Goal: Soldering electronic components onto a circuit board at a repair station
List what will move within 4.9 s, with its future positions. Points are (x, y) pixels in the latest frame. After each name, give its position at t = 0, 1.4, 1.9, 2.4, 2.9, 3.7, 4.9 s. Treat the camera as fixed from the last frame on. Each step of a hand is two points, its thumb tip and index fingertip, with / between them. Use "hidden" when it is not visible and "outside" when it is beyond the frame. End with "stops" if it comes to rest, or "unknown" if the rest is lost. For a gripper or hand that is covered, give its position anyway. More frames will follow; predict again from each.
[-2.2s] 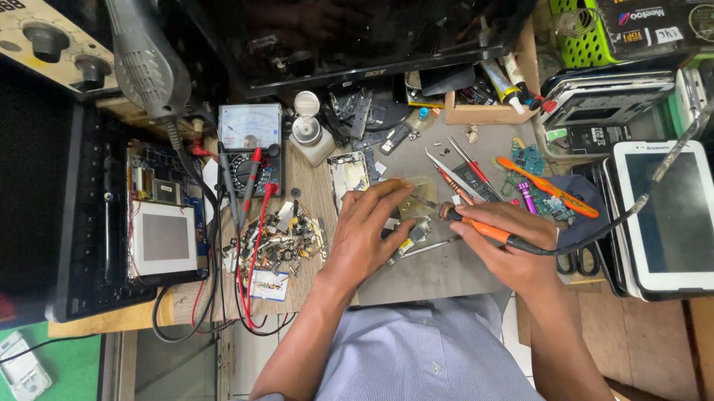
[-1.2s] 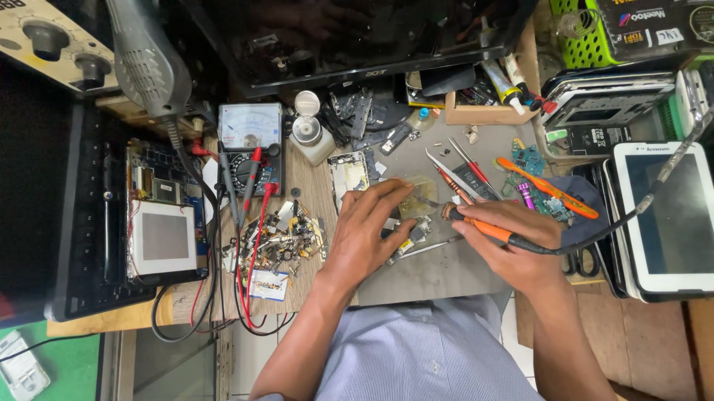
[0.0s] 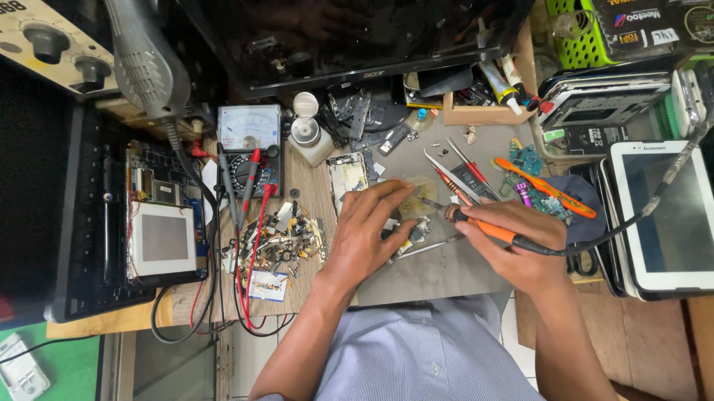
orange-handled soldering iron: (483, 226) (478, 231) (490, 225) (629, 198) (637, 191) (554, 194) (495, 208)
small clear tub of yellow flux: (416, 198) (416, 201) (416, 199) (457, 160) (491, 137) stops
left hand: (412, 221)/(412, 188) (413, 222)/(415, 192) (413, 221)/(416, 191) (450, 185)/(451, 136) (478, 158)/(483, 122) (393, 222)/(383, 195) (390, 222)/(389, 221)
right hand: (463, 219)/(465, 216) (452, 219)/(459, 220) (469, 213)/(472, 216) (617, 183)/(613, 181) (626, 177)/(623, 178) (538, 191)/(535, 181) (478, 208)/(475, 198)

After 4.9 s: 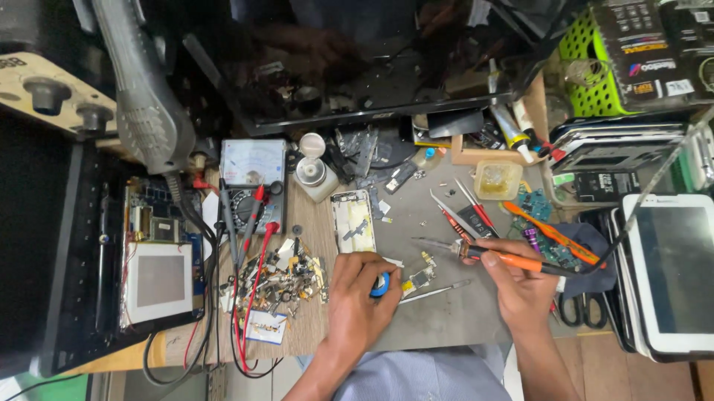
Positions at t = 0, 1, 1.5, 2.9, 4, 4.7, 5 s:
right hand: (487, 257)/(483, 246) (474, 253)/(471, 249) (475, 255)/(473, 249) (474, 256)/(472, 251) (476, 254)/(472, 254) (474, 255)/(471, 254) (489, 251)/(486, 248)

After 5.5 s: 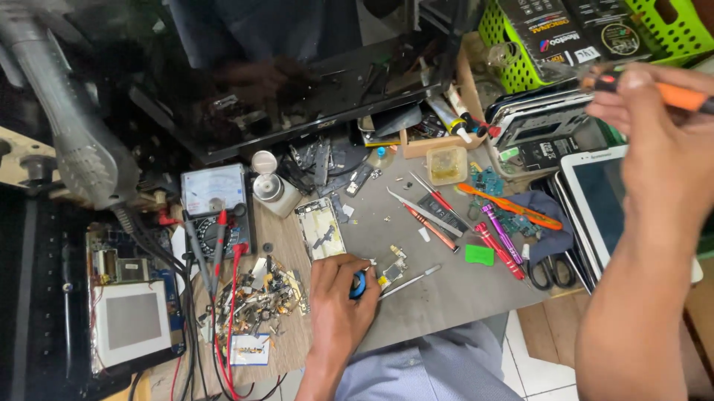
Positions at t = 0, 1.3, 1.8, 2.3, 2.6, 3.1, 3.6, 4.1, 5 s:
orange-handled soldering iron: (653, 90) (549, 52) stops
right hand: (627, 73)/(630, 70) (537, 51)/(531, 47) (533, 57)/(530, 45) (530, 43)/(541, 53) (531, 42)/(544, 53) (529, 58)/(534, 49) (527, 47)/(536, 58) (527, 48)/(539, 52) (529, 46)/(540, 53)

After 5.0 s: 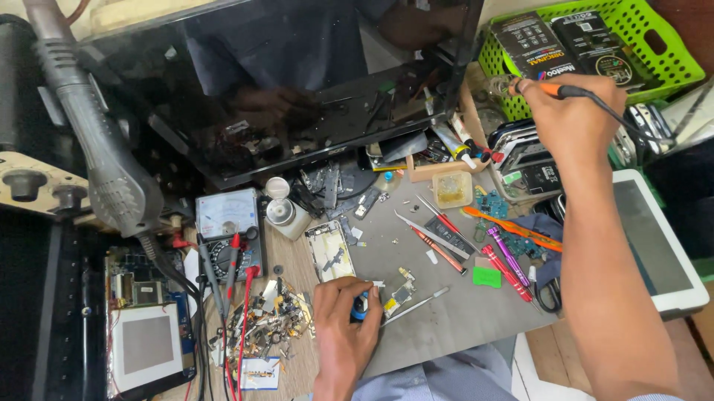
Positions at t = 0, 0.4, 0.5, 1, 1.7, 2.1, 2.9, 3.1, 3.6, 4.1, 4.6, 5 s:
orange-handled soldering iron: (542, 87) (539, 94) (535, 94) (540, 92) (544, 90) (541, 94) (534, 96) (533, 95) (536, 95) (540, 92) (545, 92) (560, 98)
right hand: (525, 78)/(535, 85) (526, 93)/(530, 82) (526, 95)/(528, 83) (524, 89)/(532, 84) (528, 80)/(539, 85) (529, 92)/(532, 85) (528, 101)/(520, 85) (531, 100)/(519, 84) (525, 96)/(523, 82) (522, 90)/(527, 82) (525, 83)/(535, 85) (540, 85)/(551, 85)

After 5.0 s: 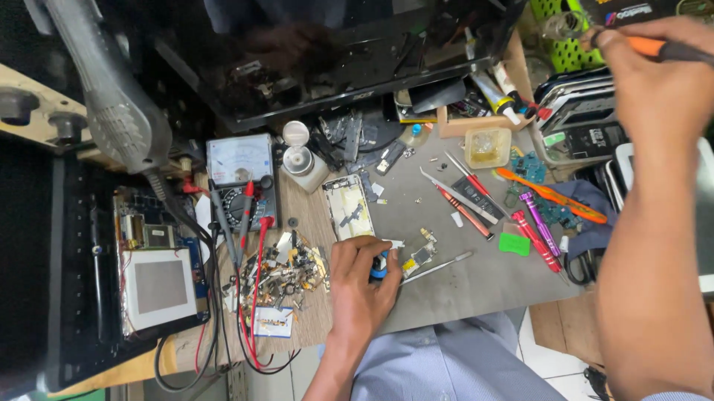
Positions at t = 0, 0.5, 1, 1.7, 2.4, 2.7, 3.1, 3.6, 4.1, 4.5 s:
orange-handled soldering iron: (634, 45) (548, 219) (532, 229) (516, 231) (530, 238) (533, 238) (544, 239) stops
blue solder wire spool: (379, 266) (376, 264) (384, 261) (380, 269) (376, 265) (373, 252) stops
left hand: (392, 253)/(389, 245) (398, 259)/(397, 250) (401, 257)/(399, 253) (397, 259)/(395, 256) (386, 283)/(387, 252) (395, 278)/(392, 251) (417, 268)/(413, 265) (416, 281)/(406, 266) (419, 282)/(411, 264) (418, 284)/(412, 267)
right hand: (611, 27)/(626, 27) (525, 223)/(523, 204) (512, 227)/(509, 224) (492, 228)/(494, 220) (504, 233)/(505, 224) (508, 234)/(510, 224) (518, 234)/(520, 226) (527, 232)/(528, 223) stops

